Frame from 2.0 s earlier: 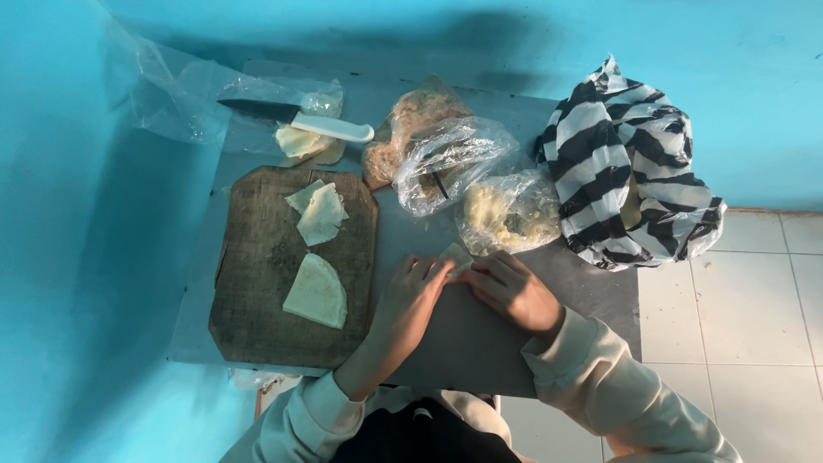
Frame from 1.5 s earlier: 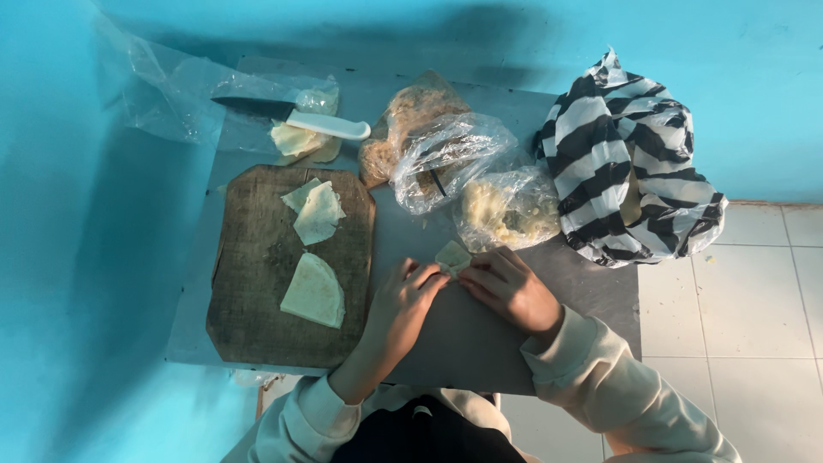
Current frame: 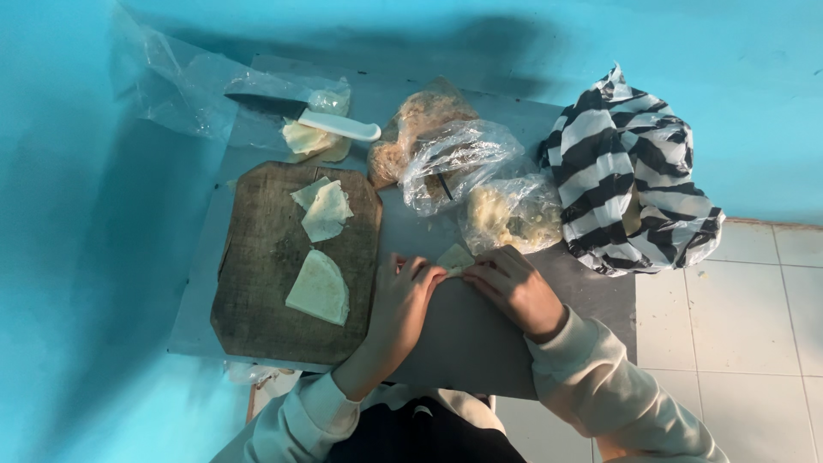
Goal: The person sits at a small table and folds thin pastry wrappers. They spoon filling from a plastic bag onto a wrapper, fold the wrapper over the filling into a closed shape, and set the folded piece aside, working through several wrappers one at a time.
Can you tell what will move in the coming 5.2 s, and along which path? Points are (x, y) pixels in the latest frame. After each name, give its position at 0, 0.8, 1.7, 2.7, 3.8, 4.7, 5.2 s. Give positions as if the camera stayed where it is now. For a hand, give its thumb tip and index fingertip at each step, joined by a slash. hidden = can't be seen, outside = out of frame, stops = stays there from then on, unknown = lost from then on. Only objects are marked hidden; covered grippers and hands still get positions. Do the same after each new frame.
rolled filled pastry wrapper: (455, 264) (456, 262) (453, 263) (446, 260) (451, 244) stops
left hand: (444, 280)/(442, 271) (443, 270)/(437, 265) (448, 273)/(439, 264) (446, 271)/(441, 249) (438, 261)/(448, 239) (442, 254)/(445, 231) (440, 255)/(442, 230)
right hand: (473, 285)/(468, 272) (474, 266)/(468, 256) (469, 276)/(464, 264) (463, 270)/(460, 254) (467, 259)/(462, 244) (469, 257)/(458, 240) (464, 249)/(461, 234)

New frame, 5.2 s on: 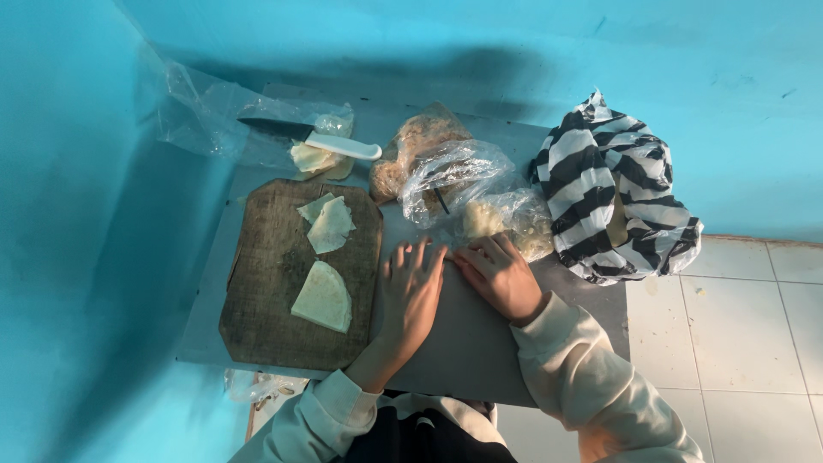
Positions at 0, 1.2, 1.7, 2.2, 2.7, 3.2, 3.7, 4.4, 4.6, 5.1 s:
rolled filled pastry wrapper: (449, 253) (450, 245) (469, 268) outside hidden hidden hidden hidden hidden hidden
stack of pastry wrappers: (321, 298) (321, 298) (321, 298) (321, 298) (321, 298) (321, 298) (321, 298) (338, 288) (347, 283) (435, 308)
left hand: (439, 270)/(441, 246) (437, 269)/(439, 241) (437, 265)/(444, 235) (432, 256)/(443, 235) (427, 260)/(440, 242) (438, 276)/(453, 258) (375, 314)/(363, 296) (351, 293)/(325, 280) (355, 285)/(327, 264) (443, 303)/(415, 232)
right hand: (462, 264)/(459, 250) (457, 259)/(458, 240) (483, 287)/(487, 265) outside (480, 310)/(473, 304) (468, 314)/(463, 309) (577, 462)/(568, 439) (443, 409)/(439, 403) (446, 362)/(435, 345) (448, 304)/(444, 271)

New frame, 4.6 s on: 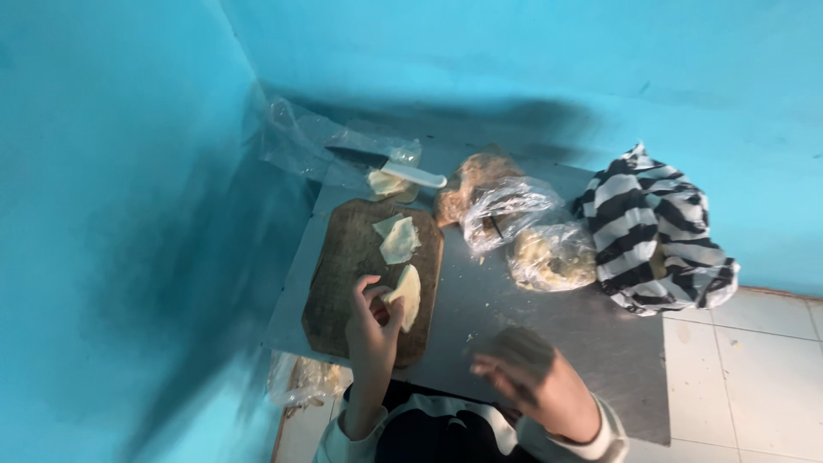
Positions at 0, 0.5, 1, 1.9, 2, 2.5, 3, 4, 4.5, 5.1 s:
stack of pastry wrappers: (405, 296) (495, 318) (520, 311) (502, 289) (506, 291) (531, 292) (543, 267) (504, 291) (490, 287) (483, 303)
left hand: (403, 300)/(380, 279) (493, 320)/(470, 254) (503, 275)/(548, 263) (474, 273)/(511, 250) (482, 275)/(519, 255) (505, 277)/(536, 257) (501, 259)/(529, 229) (462, 281)/(505, 253) (461, 285)/(493, 255) (477, 303)/(506, 270)
right hand: (488, 378)/(479, 360) (495, 323)/(491, 293) (525, 305)/(536, 286) outside/(475, 447) outside/(483, 448) outside/(567, 439) (615, 412)/(609, 356) (479, 332)/(487, 314) (472, 331)/(480, 315) (538, 290)/(538, 285)

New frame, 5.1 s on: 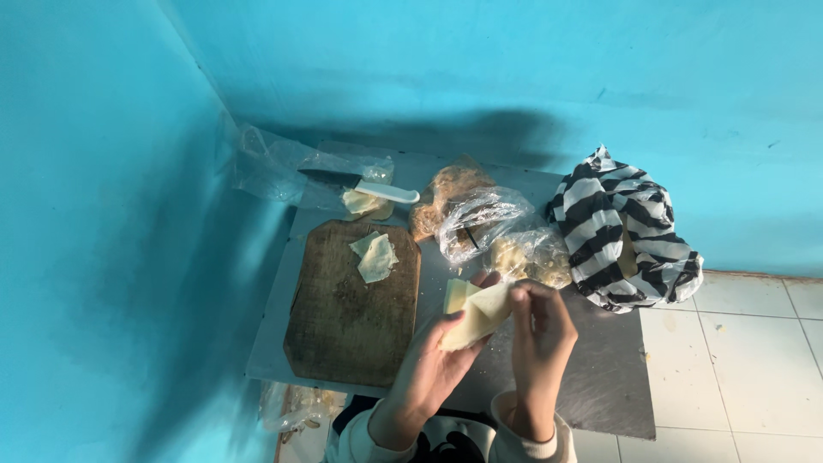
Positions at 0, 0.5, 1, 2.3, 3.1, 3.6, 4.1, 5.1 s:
stack of pastry wrappers: (460, 315) (468, 329) (470, 341) (444, 340) (441, 338) (452, 353) (445, 360) (447, 367)
thin pastry wrapper: (486, 310) (494, 311) (523, 283) (486, 315) (484, 323) (484, 315) stops
left hand: (458, 314)/(484, 278) (480, 339)/(487, 322) (463, 347)/(482, 317) (430, 331)/(457, 308) (432, 332)/(449, 303) (438, 341)/(459, 338) (433, 348)/(450, 346) (433, 353)/(457, 349)
right hand: (518, 295)/(518, 290) (513, 294)/(514, 285) (544, 276)/(543, 269) (497, 341)/(506, 328) (512, 333)/(489, 323) (496, 356)/(492, 344) (499, 345)/(497, 337) (521, 339)/(503, 335)

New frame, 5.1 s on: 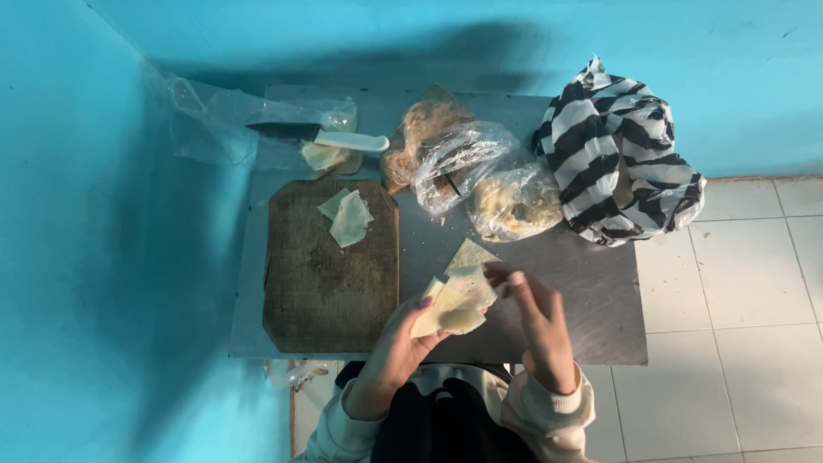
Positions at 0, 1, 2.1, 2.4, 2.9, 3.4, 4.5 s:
stack of pastry wrappers: (440, 313) (443, 306) (435, 317) (439, 311) (460, 270) (450, 289) (461, 290)
thin pastry wrapper: (465, 293) (465, 268) (461, 265) (461, 258) hidden hidden (471, 248)
left hand: (424, 301)/(449, 293) (435, 293)/(450, 292) (425, 304)/(446, 292) (423, 301)/(455, 279) (423, 275)/(468, 207) (415, 293)/(460, 233) (452, 291)/(477, 254)
right hand: (513, 278)/(494, 275) (482, 271)/(488, 265) (478, 268)/(483, 262) (482, 268)/(487, 260) (532, 267)/(551, 247) (438, 343)/(445, 303) (558, 245)/(534, 238)

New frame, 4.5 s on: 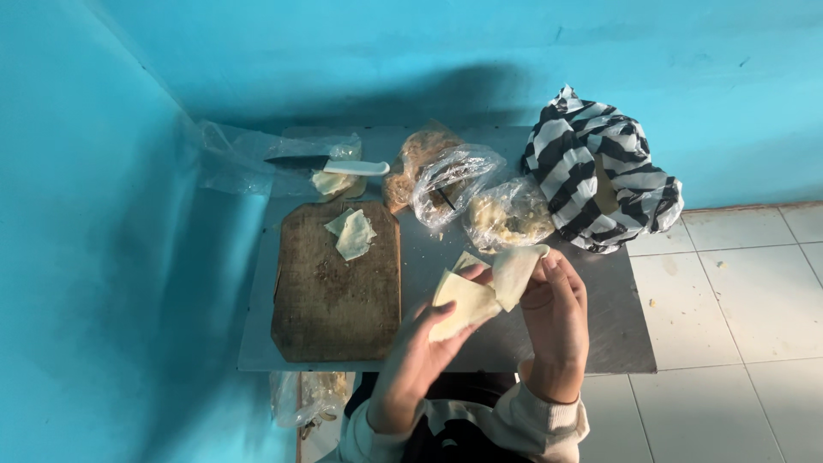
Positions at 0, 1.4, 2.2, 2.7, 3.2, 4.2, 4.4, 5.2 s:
stack of pastry wrappers: (462, 305) (446, 293) (443, 296) (436, 287) (448, 276) (442, 284) (445, 279) hidden
thin pastry wrapper: (514, 274) (472, 285) (471, 286) (472, 286) (459, 293) stops
thin pastry wrapper: hidden hidden hidden hidden hidden (476, 280) (501, 277) (474, 294)
left hand: (452, 304)/(476, 271) (457, 291)/(453, 305) (454, 292)/(447, 306) (447, 277)/(449, 280) (425, 259)/(459, 237) (429, 265)/(460, 235) (439, 265)/(464, 236) (478, 276)/(491, 267)
right hand: (555, 260)/(531, 255) (489, 294)/(506, 296) (487, 298)/(502, 298) (485, 295)/(499, 289) (485, 284)/(493, 263) (510, 268)/(512, 262) (540, 262)/(541, 257) (493, 272)/(495, 265)

